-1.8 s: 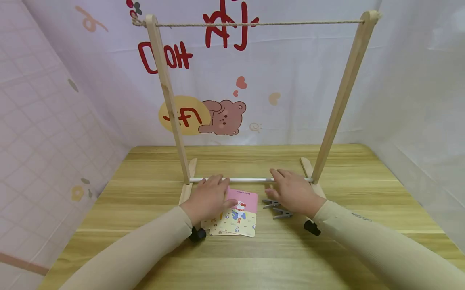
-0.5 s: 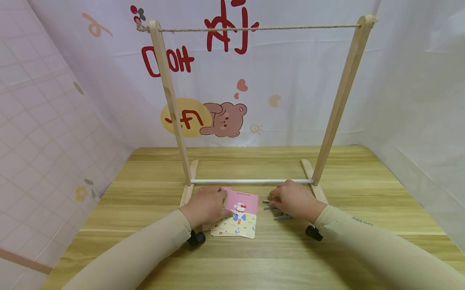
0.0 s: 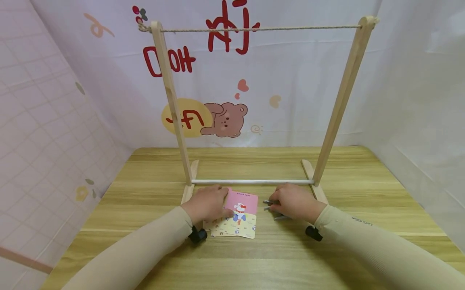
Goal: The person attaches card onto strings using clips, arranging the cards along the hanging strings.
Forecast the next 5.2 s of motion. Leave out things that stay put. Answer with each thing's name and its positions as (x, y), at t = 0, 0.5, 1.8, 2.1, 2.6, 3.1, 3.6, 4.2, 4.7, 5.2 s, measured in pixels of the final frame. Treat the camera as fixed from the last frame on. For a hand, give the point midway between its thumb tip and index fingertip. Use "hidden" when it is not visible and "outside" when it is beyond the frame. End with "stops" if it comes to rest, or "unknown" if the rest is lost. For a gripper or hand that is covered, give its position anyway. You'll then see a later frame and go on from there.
pink and yellow rabbit card: (239, 213) (237, 212) (236, 214) (237, 211) (236, 205) (233, 192) (230, 175) (226, 157) (223, 149) (222, 141)
gray clothespin: (269, 205) (269, 203) (271, 196) (272, 194) (272, 186) (270, 177) (267, 164) (261, 148) (257, 140) (252, 128)
left hand: (232, 205) (232, 205) (231, 204) (231, 200) (230, 187) (227, 178) (222, 162) (216, 146) (212, 137) (210, 129)
right hand: (272, 210) (269, 208) (270, 199) (270, 197) (271, 190) (272, 179) (269, 165) (266, 151) (262, 142) (257, 130)

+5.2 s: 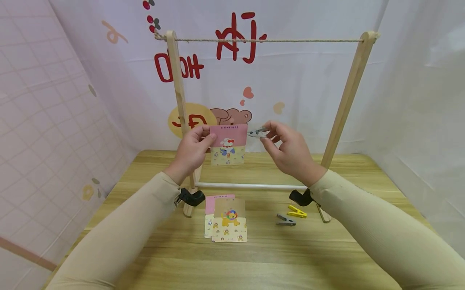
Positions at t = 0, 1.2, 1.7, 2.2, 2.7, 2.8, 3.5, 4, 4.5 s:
pink and yellow rabbit card: (227, 145) (226, 125) (227, 113) (228, 98) (227, 86) (228, 84) (228, 69) (226, 64) (225, 63)
gray clothespin: (257, 133) (251, 113) (249, 99) (246, 82) (242, 64) (240, 60) (236, 41) (233, 38) (231, 37)
left hand: (216, 133) (214, 117) (214, 103) (212, 88) (213, 74) (213, 71) (212, 56) (211, 53) (210, 52)
right hand: (262, 135) (258, 115) (256, 100) (255, 83) (249, 64) (247, 59) (243, 37) (240, 33) (235, 33)

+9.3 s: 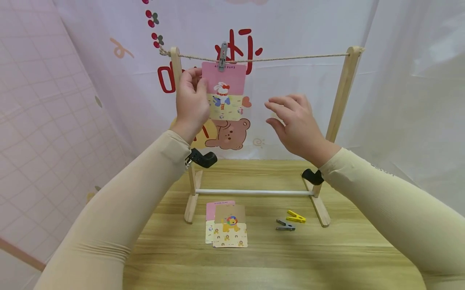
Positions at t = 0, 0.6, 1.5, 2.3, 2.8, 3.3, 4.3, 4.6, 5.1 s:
yellow clothespin: (296, 217) (296, 217) (296, 217) (296, 217) (292, 213) stops
left hand: (205, 72) (204, 78) (221, 157) (231, 208) (231, 221) (231, 223) (230, 219) (227, 218) (226, 214)
right hand: (268, 111) (278, 149) (288, 196) (287, 214) stops

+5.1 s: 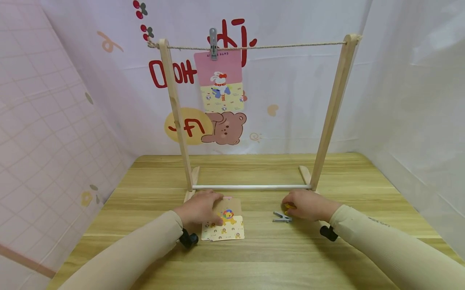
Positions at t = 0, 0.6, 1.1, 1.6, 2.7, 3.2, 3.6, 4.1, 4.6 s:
brown and yellow lion card: (226, 218) (225, 217) (226, 217) (228, 216) (230, 215) (230, 214) (233, 211) (237, 205) (239, 194)
yellow clothespin: (288, 207) (289, 206) (289, 206) (289, 206) (288, 200) (287, 195) (285, 191) (282, 184) (281, 177)
left hand: (224, 211) (221, 210) (222, 209) (224, 208) (225, 200) (226, 195) (229, 191) (230, 190) (231, 186)
right hand: (286, 212) (287, 212) (287, 212) (288, 212) (286, 202) (283, 196) (282, 192) (283, 186) (283, 180)

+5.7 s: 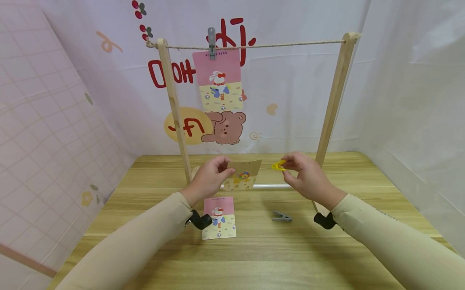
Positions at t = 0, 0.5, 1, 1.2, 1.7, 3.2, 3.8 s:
brown and yellow lion card: (242, 175) (245, 168) (249, 155) (251, 149) (254, 136) (264, 94) (262, 77)
yellow clothespin: (279, 166) (280, 159) (281, 148) (283, 144) (284, 135) (292, 80) (287, 53)
left hand: (235, 171) (236, 165) (240, 153) (242, 147) (245, 134) (255, 88) (254, 67)
right hand: (284, 168) (285, 161) (289, 150) (290, 146) (292, 137) (305, 80) (297, 51)

